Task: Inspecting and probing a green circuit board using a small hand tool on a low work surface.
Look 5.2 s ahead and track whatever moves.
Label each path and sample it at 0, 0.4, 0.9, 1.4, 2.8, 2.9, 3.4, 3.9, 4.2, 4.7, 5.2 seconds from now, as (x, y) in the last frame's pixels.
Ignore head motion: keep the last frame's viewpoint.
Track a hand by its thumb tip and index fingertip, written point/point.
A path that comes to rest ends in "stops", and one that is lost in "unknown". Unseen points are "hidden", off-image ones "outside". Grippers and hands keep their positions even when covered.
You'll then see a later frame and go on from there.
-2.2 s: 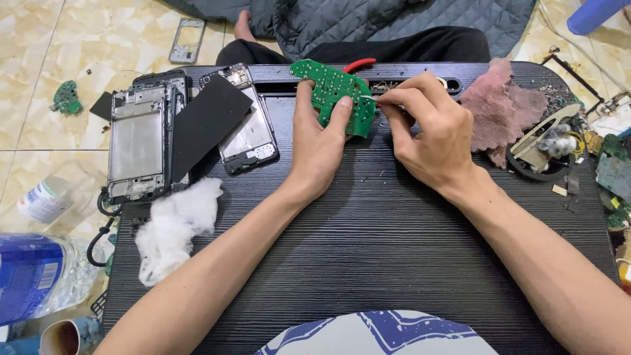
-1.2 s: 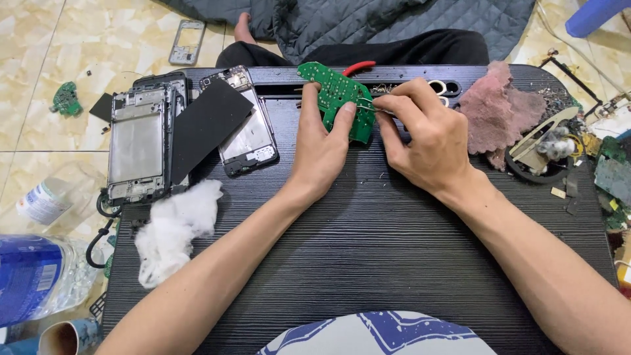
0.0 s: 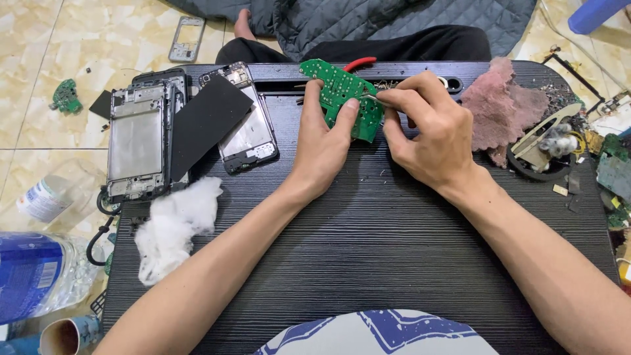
metal tweezers: (378, 100) (372, 102) (375, 104) (375, 102) (380, 106) (381, 105) (396, 98) (395, 93) (394, 94) (398, 99) (398, 92)
right hand: (391, 110)/(381, 94) (388, 111)/(378, 97) (386, 112)/(383, 103) (388, 110)/(381, 98) (390, 112)/(387, 107) (388, 112)/(387, 108) (399, 103)/(396, 93) (402, 103)/(398, 92) (398, 104)/(394, 92) (400, 105)/(395, 96) (397, 99)/(397, 92)

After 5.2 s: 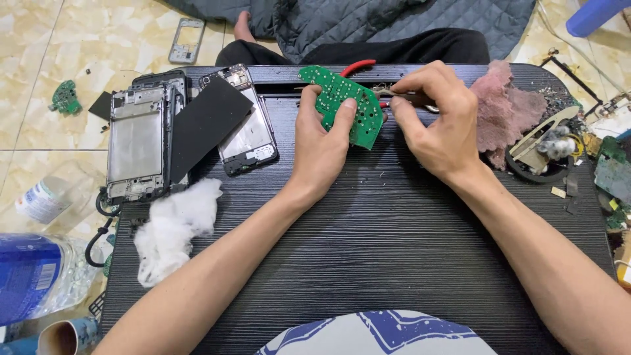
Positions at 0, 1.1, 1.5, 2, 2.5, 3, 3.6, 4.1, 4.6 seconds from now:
metal tweezers: (398, 95) (393, 103) (397, 100) (395, 99) (400, 98) (392, 101) (389, 102) (393, 99) (387, 102)
left hand: (350, 105)/(337, 87) (370, 101)/(339, 81) (358, 98)/(332, 79) (351, 103)/(339, 85) stops
right hand: (398, 101)/(397, 94) (386, 110)/(383, 100) (394, 107)/(392, 96) (393, 106)/(388, 96) (404, 106)/(397, 95) (392, 106)/(385, 97) (398, 112)/(389, 102) (398, 109)/(391, 97) (391, 107)/(385, 102)

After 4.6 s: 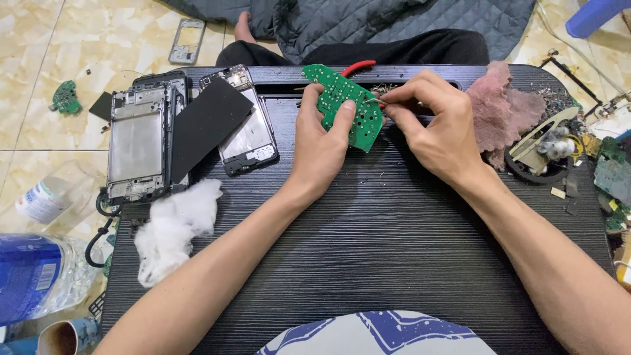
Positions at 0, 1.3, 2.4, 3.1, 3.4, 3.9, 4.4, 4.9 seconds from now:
left hand: (349, 106)/(338, 86) (351, 105)/(343, 90) (353, 103)/(332, 84) (359, 108)/(341, 86) stops

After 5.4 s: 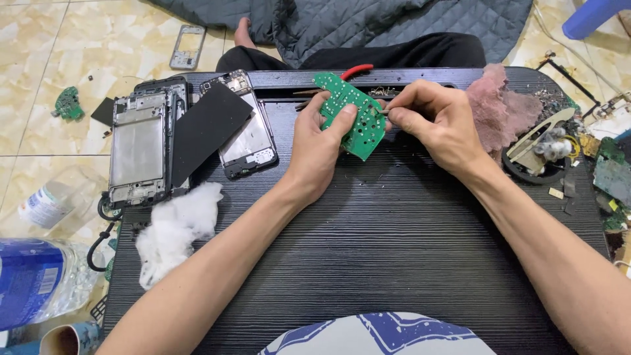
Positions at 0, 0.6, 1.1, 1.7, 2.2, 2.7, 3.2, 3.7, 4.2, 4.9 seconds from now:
left hand: (365, 104)/(341, 85) (358, 102)/(338, 85) (347, 100)/(328, 85) (354, 106)/(331, 85) (357, 104)/(336, 84) (348, 100)/(323, 82) (350, 105)/(334, 85) (354, 104)/(333, 85) (350, 103)/(327, 83) (349, 98)/(330, 81)

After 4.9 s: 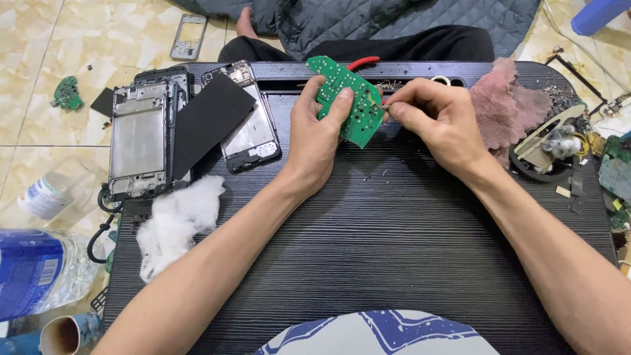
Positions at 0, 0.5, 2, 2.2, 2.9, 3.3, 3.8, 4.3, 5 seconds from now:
right hand: (392, 111)/(384, 109) (383, 102)/(379, 103) (392, 94)/(385, 90) (394, 95)/(390, 92) (390, 111)/(389, 108) (395, 117)/(388, 112) (387, 109)/(379, 103) (386, 104)/(384, 104) (386, 108)/(386, 108)

